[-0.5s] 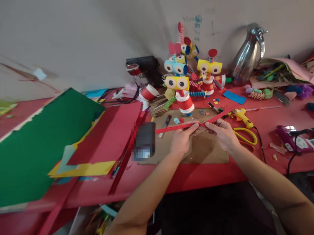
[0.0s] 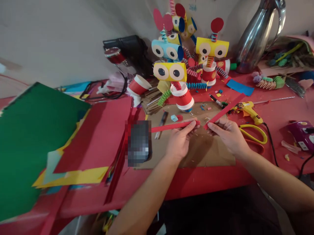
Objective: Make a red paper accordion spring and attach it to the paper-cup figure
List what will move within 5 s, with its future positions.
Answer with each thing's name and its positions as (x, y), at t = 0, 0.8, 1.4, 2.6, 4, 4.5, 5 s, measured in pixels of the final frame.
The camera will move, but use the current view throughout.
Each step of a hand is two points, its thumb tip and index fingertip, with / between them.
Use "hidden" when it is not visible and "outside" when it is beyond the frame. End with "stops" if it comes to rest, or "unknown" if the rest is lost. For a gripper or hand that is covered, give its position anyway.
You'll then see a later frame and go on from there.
red paper strip: (174, 126) (183, 127) (171, 127) (194, 127) (198, 125) (169, 123) (171, 123)
red paper strip: (226, 109) (213, 113) (213, 116) (204, 143) stops
yellow hot glue gun: (249, 111) (249, 111) (249, 111) (261, 97) (243, 125) (250, 109) (253, 113)
left hand: (196, 122)/(193, 120) (206, 133)/(203, 130) (198, 124)/(192, 125) (206, 131)/(204, 130) (207, 132)/(207, 131) (188, 119)/(187, 117) unknown
right hand: (207, 123)/(207, 126) (205, 129)/(208, 135) (209, 132)/(212, 138) (255, 101)/(262, 108) (238, 133)/(244, 130) (244, 112)/(248, 109) (225, 140)/(222, 142)

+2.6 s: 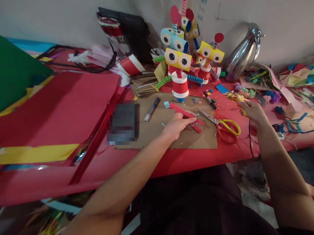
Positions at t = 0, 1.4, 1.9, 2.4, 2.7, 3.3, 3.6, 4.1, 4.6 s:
red paper strip: (186, 114) (189, 114) (168, 103) (169, 104) (171, 104) (178, 109) stops
red paper strip: (194, 127) (194, 127) (194, 127) (194, 127) (221, 84) (207, 92) (206, 94) (203, 96) (202, 96)
yellow hot glue gun: (239, 99) (225, 118) (231, 108) (233, 110) stops
left hand: (197, 118)/(195, 117) (196, 121)/(197, 120) (185, 103)/(185, 101) unknown
right hand: (235, 101)/(239, 108) (221, 125)/(225, 124) (227, 109)/(229, 108) (211, 128)/(208, 130) (210, 102)/(212, 105) (198, 109)/(200, 111) (198, 110)/(201, 111) (197, 111)/(199, 112) (196, 111)/(198, 113)

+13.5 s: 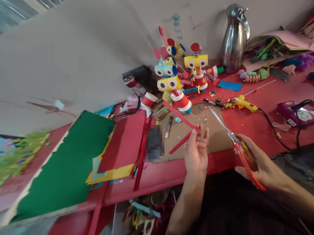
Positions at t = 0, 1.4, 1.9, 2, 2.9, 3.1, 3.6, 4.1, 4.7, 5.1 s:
red and yellow handled scissors: (237, 144) (228, 164) (229, 165) (230, 165) (233, 164) (236, 135) (226, 117) stops
red paper strip: (180, 116) (181, 126) (181, 127) (181, 127) (185, 124) (187, 121) (208, 110) (199, 103) stops
red paper strip: (181, 142) (184, 153) (184, 154) (184, 154) (185, 151) (182, 146) (182, 117) (178, 115) (181, 120) (183, 120)
left hand: (196, 129)/(196, 131) (197, 143)/(198, 140) (197, 144)/(198, 140) (197, 143)/(198, 140) (198, 140)/(199, 138) (197, 136)/(197, 138) (203, 123)/(201, 125) (197, 119)/(196, 118) (200, 120)/(200, 120) (198, 119)/(197, 119)
right hand: (234, 165)/(233, 135) (226, 176)/(222, 154) (227, 176)/(221, 154) (227, 176)/(222, 155) (234, 170)/(226, 153) (238, 143)/(233, 130) (235, 119)/(230, 115) (195, 119)/(199, 120) (198, 119)/(201, 121) (196, 118)/(200, 119)

